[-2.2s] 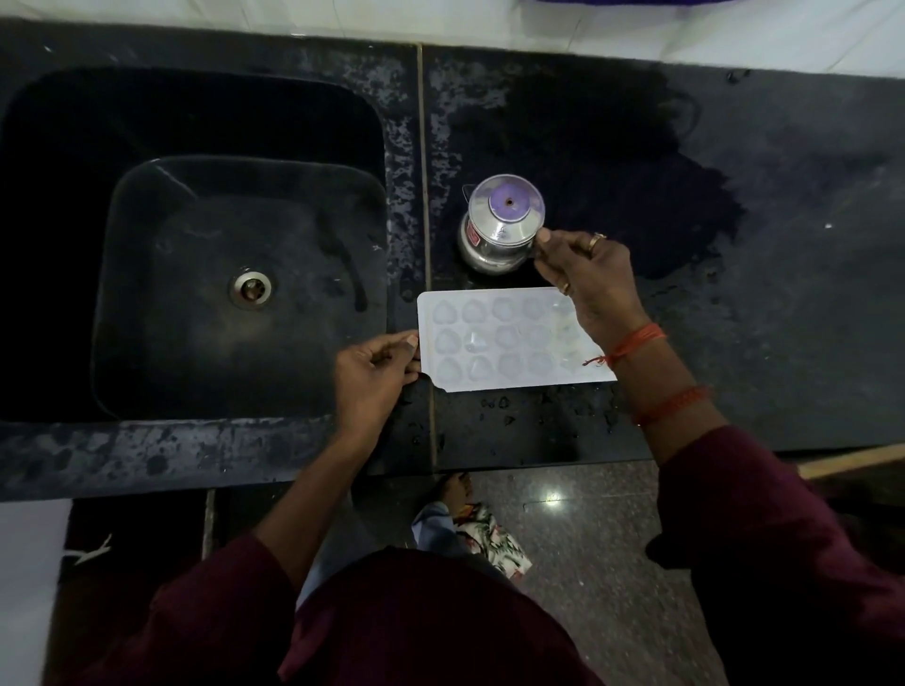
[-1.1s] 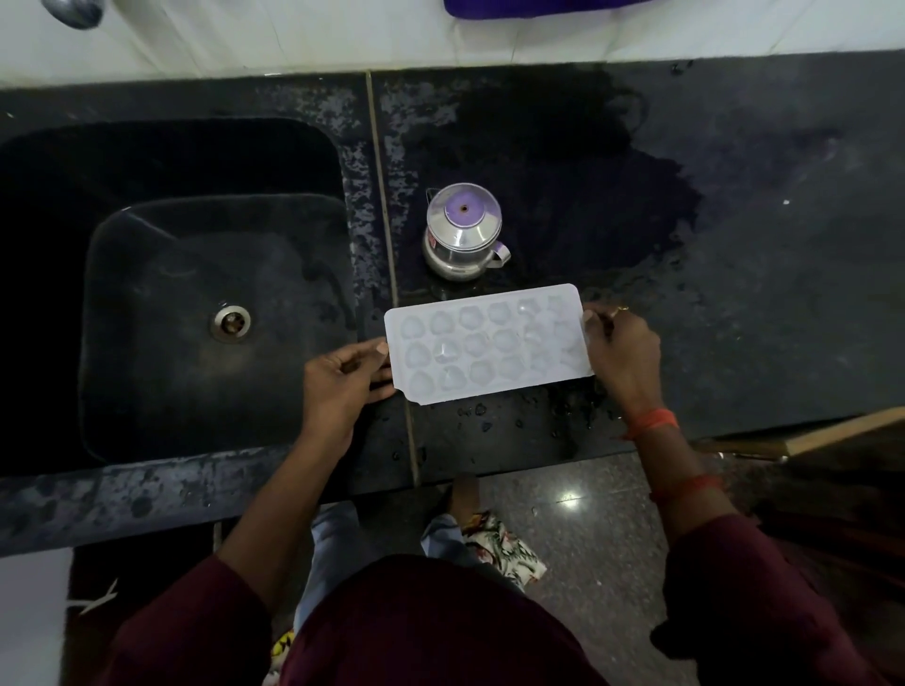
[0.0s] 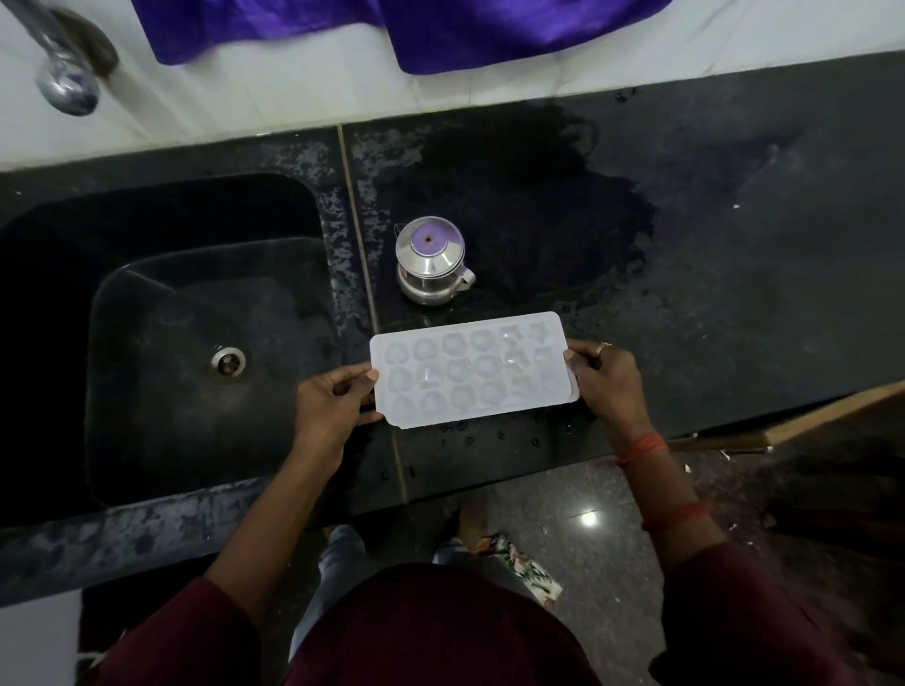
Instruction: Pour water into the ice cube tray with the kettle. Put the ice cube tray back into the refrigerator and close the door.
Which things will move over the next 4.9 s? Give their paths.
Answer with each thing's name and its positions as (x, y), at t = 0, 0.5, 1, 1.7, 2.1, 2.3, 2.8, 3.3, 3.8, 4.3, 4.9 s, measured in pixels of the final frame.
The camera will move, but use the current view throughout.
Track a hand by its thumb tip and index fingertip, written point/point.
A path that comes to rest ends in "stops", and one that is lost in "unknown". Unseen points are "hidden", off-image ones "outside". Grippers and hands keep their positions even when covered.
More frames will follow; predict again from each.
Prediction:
white ice cube tray: (474, 369) (513, 377) (528, 398) (601, 495) (670, 638) outside outside outside outside outside hidden
left hand: (373, 373)/(375, 366) (411, 365)/(413, 357) (433, 350)/(439, 344) (527, 402)/(533, 398) (602, 512)/(610, 502) (650, 592)/(655, 577) outside outside outside outside unknown
right hand: (568, 356)/(560, 346) (614, 371)/(606, 365) (629, 436)/(623, 417) (697, 592)/(700, 574) outside outside outside outside outside outside unknown

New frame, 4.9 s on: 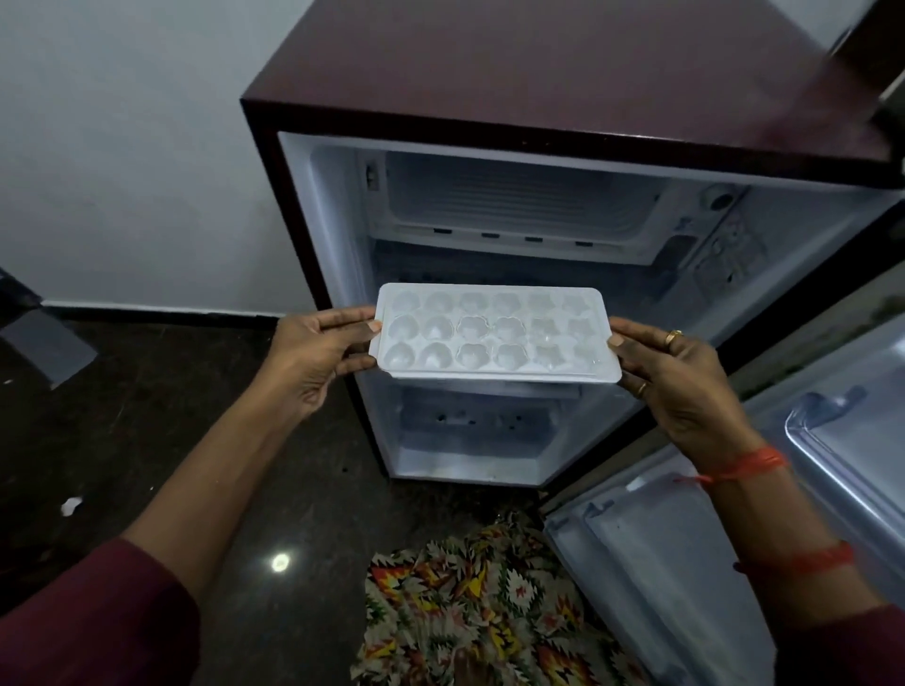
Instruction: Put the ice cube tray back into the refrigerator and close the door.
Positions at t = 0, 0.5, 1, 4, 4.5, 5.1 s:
white ice cube tray: (495, 332) (524, 274) (525, 243) hidden (517, 168) (517, 168)
left hand: (380, 328)/(380, 318) (426, 268)/(423, 261) (434, 230)/(435, 226) unknown
right hand: (609, 340)/(603, 323) (631, 283)/(628, 267) (627, 256)/(627, 241) unknown

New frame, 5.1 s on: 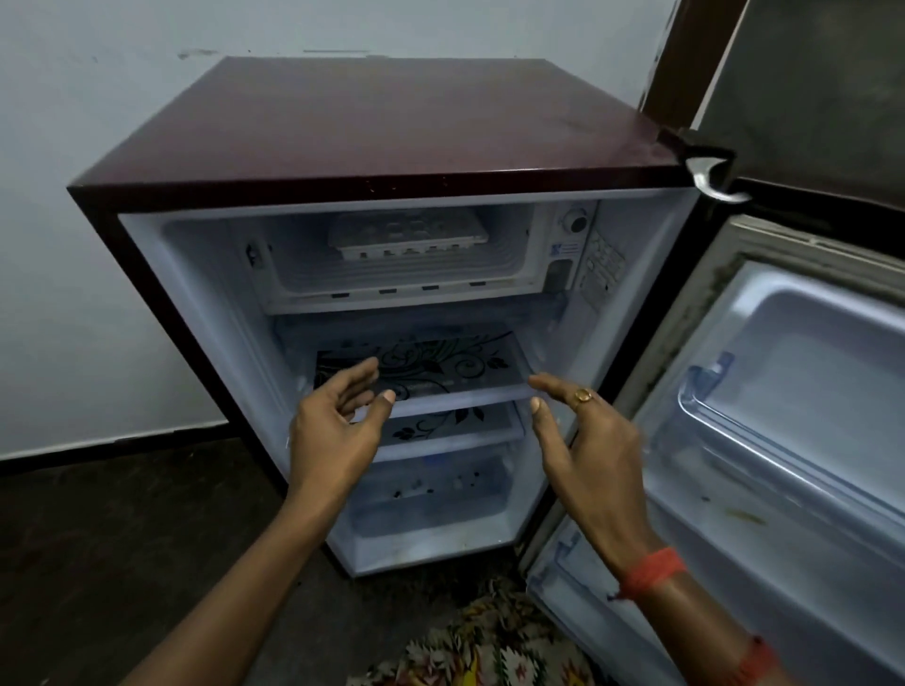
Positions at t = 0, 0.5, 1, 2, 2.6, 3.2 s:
maroon refrigerator door: (756, 460) (756, 460) (756, 460) outside outside outside
left hand: (388, 394)/(372, 357) (517, 504)/(504, 451) (835, 667)/(804, 577) unknown
right hand: (537, 404)/(534, 380) (751, 571)/(744, 542) outside outside outside unknown

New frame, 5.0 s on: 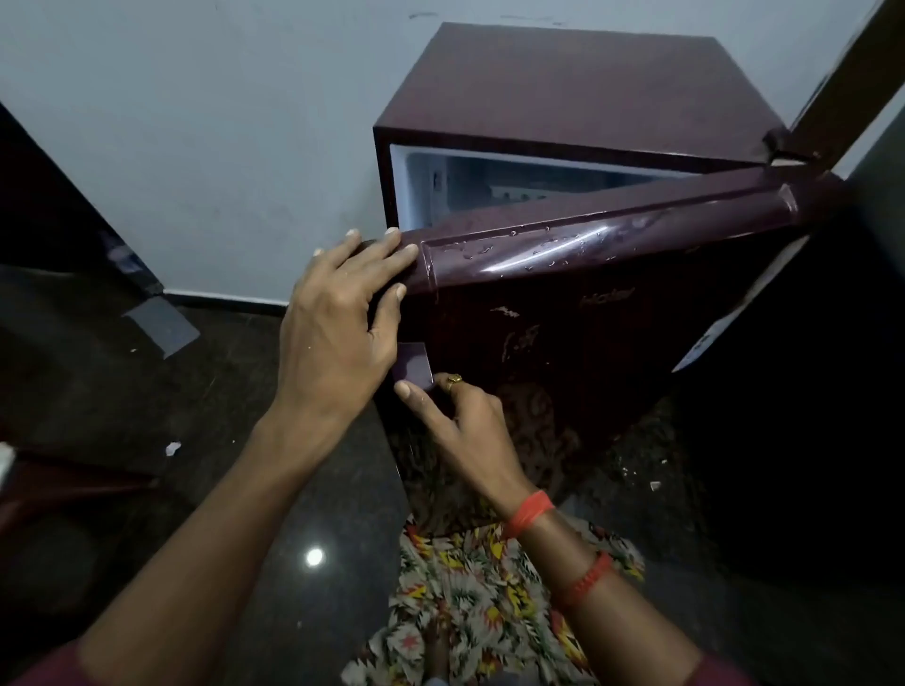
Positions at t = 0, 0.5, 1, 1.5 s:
maroon refrigerator door: (573, 332) (561, 268) (558, 260) (580, 254)
left hand: (393, 292)/(404, 244) (393, 191)/(403, 151) (396, 170)/(408, 135) (416, 185)/(406, 136)
right hand: (404, 381)/(413, 390) (376, 257)/(394, 290) (380, 250)/(406, 264) (485, 196)/(501, 146)

